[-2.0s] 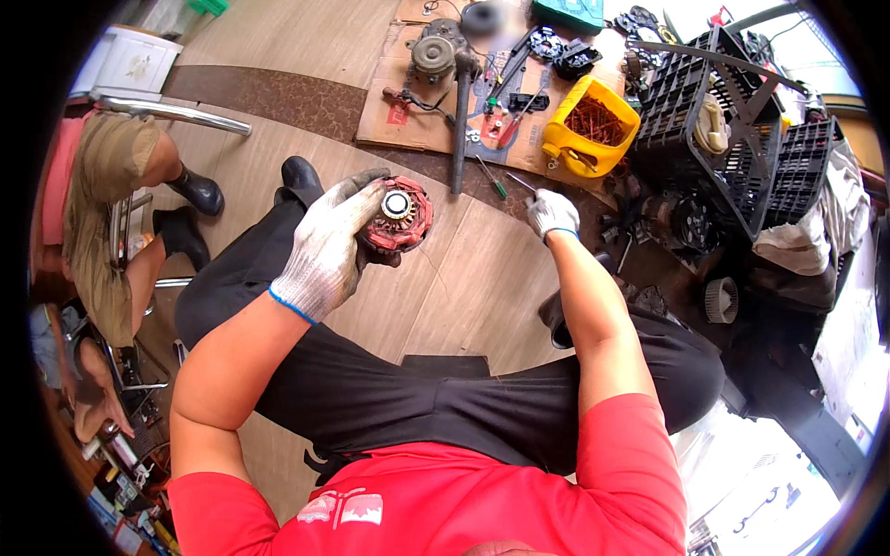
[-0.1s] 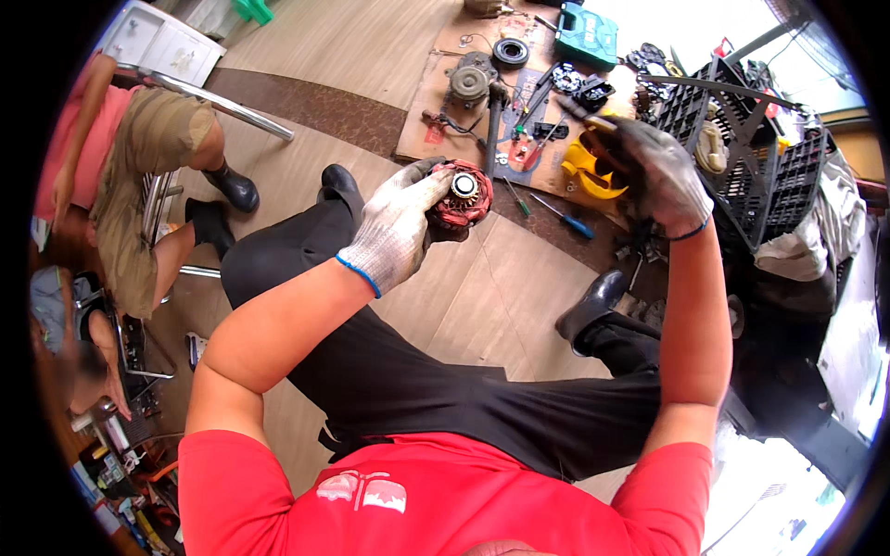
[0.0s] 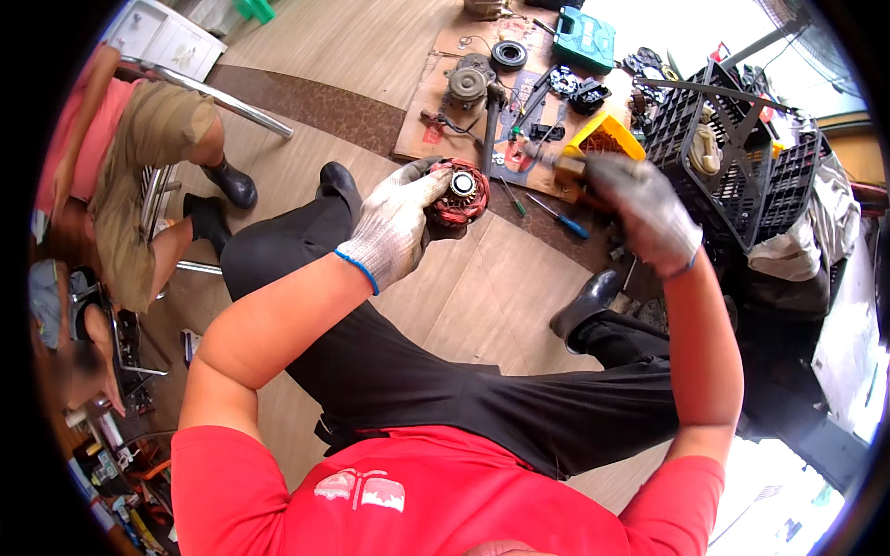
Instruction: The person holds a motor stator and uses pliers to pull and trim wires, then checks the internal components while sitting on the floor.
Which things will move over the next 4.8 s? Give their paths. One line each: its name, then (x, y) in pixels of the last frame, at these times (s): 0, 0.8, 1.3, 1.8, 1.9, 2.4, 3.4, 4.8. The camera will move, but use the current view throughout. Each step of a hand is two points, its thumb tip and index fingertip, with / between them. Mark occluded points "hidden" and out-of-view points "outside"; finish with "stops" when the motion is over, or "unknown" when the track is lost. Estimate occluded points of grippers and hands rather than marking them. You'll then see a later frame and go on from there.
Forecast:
copper-wound motor rotor: (458, 193) (468, 228) (472, 229) (475, 229) (475, 230) (475, 229) (474, 227) (472, 221)
yellow-handled pliers: (567, 167) (514, 279) (510, 275) (510, 279) (511, 279) (511, 279) (507, 270) (518, 269)
left hand: (442, 169)/(453, 166) (453, 213)/(458, 204) (462, 217)/(460, 204) (464, 218)/(459, 201) (462, 218)/(457, 201) (465, 220)/(458, 200) (459, 216)/(459, 196) (450, 201)/(457, 187)
right hand: (588, 180)/(574, 167) (538, 268)/(514, 275) (537, 266)/(512, 272) (533, 269)/(509, 277) (533, 270)/(509, 279) (533, 271)/(510, 282) (518, 281)/(506, 283) (530, 264)/(514, 289)

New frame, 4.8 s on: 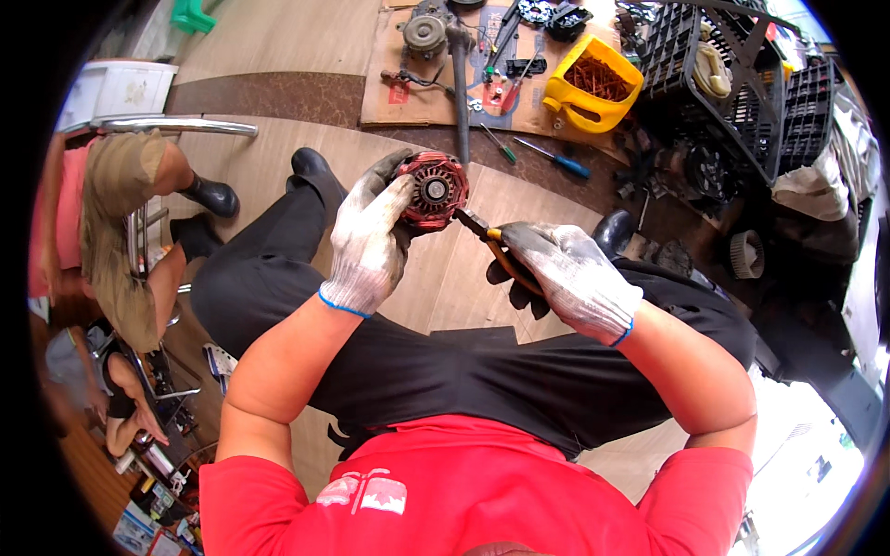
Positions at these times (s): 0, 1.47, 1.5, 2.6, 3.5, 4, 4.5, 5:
copper-wound motor rotor: (432, 190) (431, 191) (431, 191) (429, 192) (407, 181) (378, 194) (392, 197) (415, 199)
yellow-handled pliers: (495, 240) (491, 244) (489, 244) (491, 248) (492, 245) (544, 210) (606, 178) (638, 134)
copper wire strand: hidden hidden hidden hidden hidden (460, 210) (468, 240) (498, 253)
left hand: (399, 175)/(410, 154) (396, 171)/(405, 145) (394, 171)/(405, 145) (391, 176)/(401, 144) (359, 159)/(389, 140) (342, 150)/(390, 149) (365, 155)/(395, 155) (377, 154)/(416, 154)
right hand: (507, 235)/(495, 264) (505, 247)/(493, 270) (504, 253)/(496, 272) (507, 240)/(492, 275) (513, 262)/(504, 273) (556, 227)/(567, 219) (621, 194)/(616, 168) (629, 139)/(640, 142)

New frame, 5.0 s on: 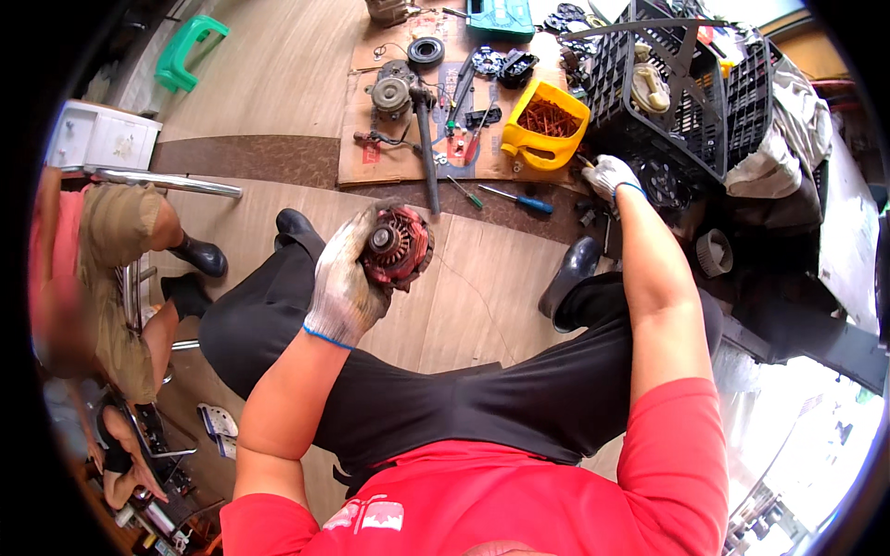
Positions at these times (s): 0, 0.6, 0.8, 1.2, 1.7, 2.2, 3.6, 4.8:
copper-wound motor rotor: (395, 246) (387, 263) (389, 266) (396, 265) (386, 255) (429, 260) (384, 248) (346, 224)
yellow-handled pliers: (588, 164) (557, 142) (545, 135) (544, 161) hidden hidden hidden hidden
copper wire strand: (470, 285) (451, 280) (452, 283) (456, 284) (448, 285) (473, 307) (460, 288) (451, 257)
left hand: (360, 210)/(392, 208) (356, 230)/(382, 224) (355, 231)/(381, 223) (365, 233)/(390, 222) (353, 224)/(377, 211) (406, 223)/(426, 213) (352, 207)/(381, 196) (313, 199)/(344, 194)
right hand: (581, 171)/(591, 172) (553, 127)/(557, 127) (536, 131)/(550, 131) (542, 164)/(559, 159) (532, 151)/(561, 145) (474, 258)/(462, 215) (567, 176)/(563, 137) (537, 239)/(534, 239)

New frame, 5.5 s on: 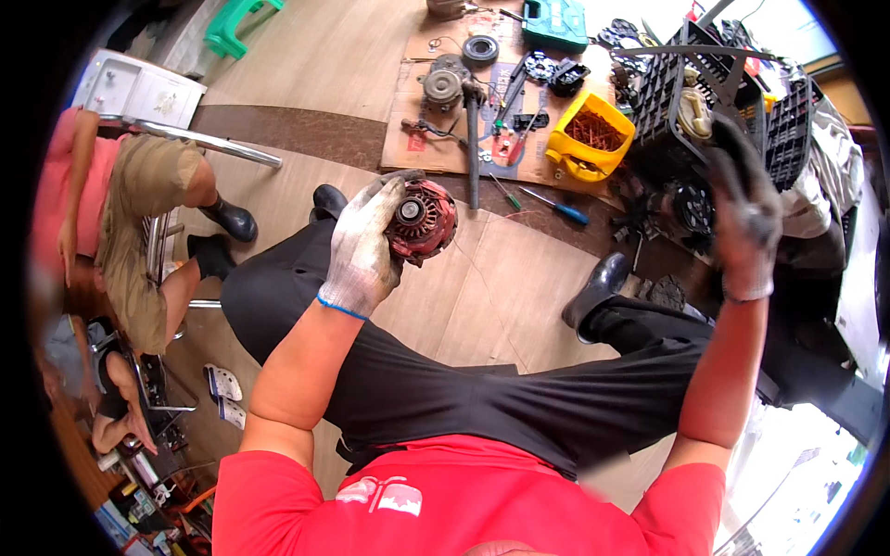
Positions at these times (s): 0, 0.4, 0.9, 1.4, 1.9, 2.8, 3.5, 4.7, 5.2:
copper-wound motor rotor: (419, 220) (455, 235) (421, 204) (409, 225) (406, 216) (450, 242) (408, 220) (433, 230) (429, 233)
copper wire strand: (480, 271) (503, 292) (471, 258) (543, 184) (485, 191) (499, 192) (513, 175) (509, 282) (506, 203)
left hand: (387, 183)/(409, 176) (437, 213)/(447, 196) (392, 175)/(412, 170) (386, 179)/(421, 184) (388, 175)/(413, 178) (433, 203)/(446, 196) (380, 178)/(414, 174) (411, 190)/(442, 189) (403, 190)/(435, 189)
right hand: (709, 160)/(713, 128) (489, 247)/(483, 193) (520, 283)/(526, 276) (647, 165)/(646, 151) (727, 186)/(727, 166) (509, 239)/(514, 232) (600, 164)/(599, 152) (510, 233)/(493, 182) (532, 212)/(524, 198)

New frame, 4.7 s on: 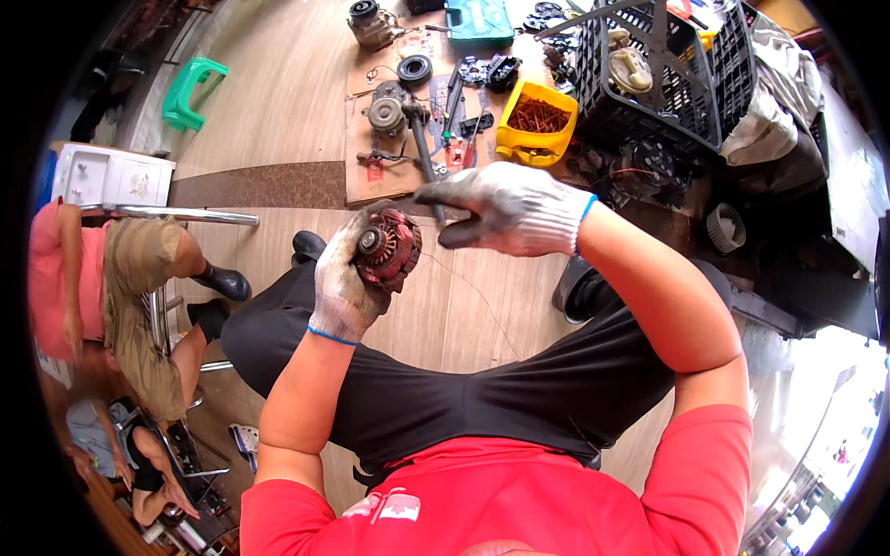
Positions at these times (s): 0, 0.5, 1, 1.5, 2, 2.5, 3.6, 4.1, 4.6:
copper-wound motor rotor: (385, 250) (383, 254) (343, 243) (349, 242) (380, 228) (398, 242) (350, 239) (383, 236) (397, 237)
copper wire strand: (466, 281) (443, 209) (443, 179) hidden hidden hidden hidden (468, 258) (458, 232)
left hand: (357, 220)/(384, 211) (351, 221)/(379, 213) (315, 215)/(344, 205) (338, 206)/(361, 203) (362, 200)/(384, 193) (387, 210)/(410, 205) (327, 203)/(349, 194) (351, 213)/(376, 200) (360, 208)/(386, 197)
right hand: (450, 234)/(424, 193) (468, 211)/(460, 200) (610, 134)/(586, 122) (575, 86)/(587, 81) (418, 258)/(406, 220) (449, 224)/(447, 211) (595, 171)/(593, 150) (509, 132)/(500, 111) (428, 219)/(418, 209)

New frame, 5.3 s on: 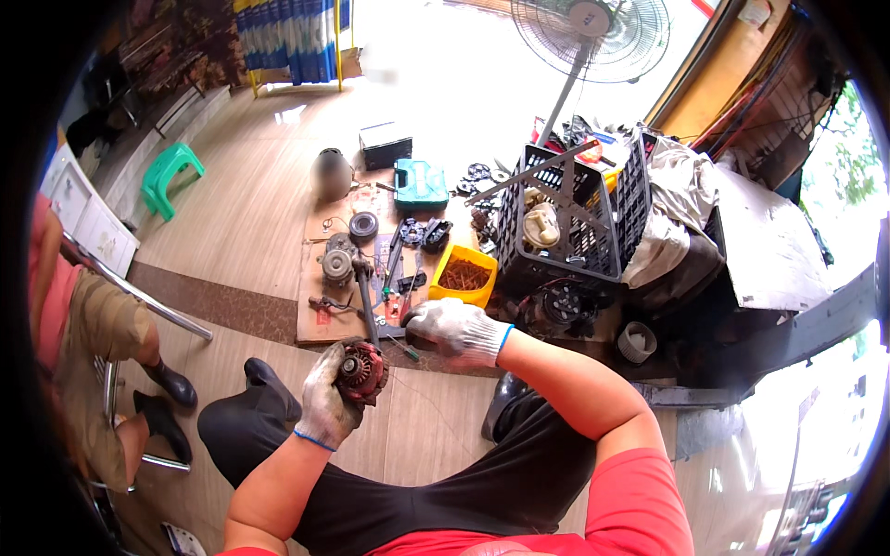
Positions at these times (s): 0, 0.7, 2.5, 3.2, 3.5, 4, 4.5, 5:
copper-wound motor rotor: (360, 373) (341, 376) (355, 363) (325, 360) (337, 360) (356, 367) (363, 374) (347, 376)
copper wire strand: (394, 342) (431, 330) (390, 342) (410, 314) (402, 344) (392, 349) (393, 342) (407, 330)
left hand: (337, 347)/(356, 343) (318, 346)/(342, 343) (327, 350)/(340, 342) (299, 341)/(321, 336) (312, 345)/(332, 335) (327, 347)/(348, 337) (335, 352)/(355, 341) (319, 350)/(340, 340)
right hand: (421, 339)/(417, 332) (542, 291)/(531, 279) (417, 339)/(409, 330) (492, 280)/(488, 276) (496, 300)/(488, 289) (398, 364)/(382, 340) (411, 356)/(408, 343) (492, 289)/(495, 285)

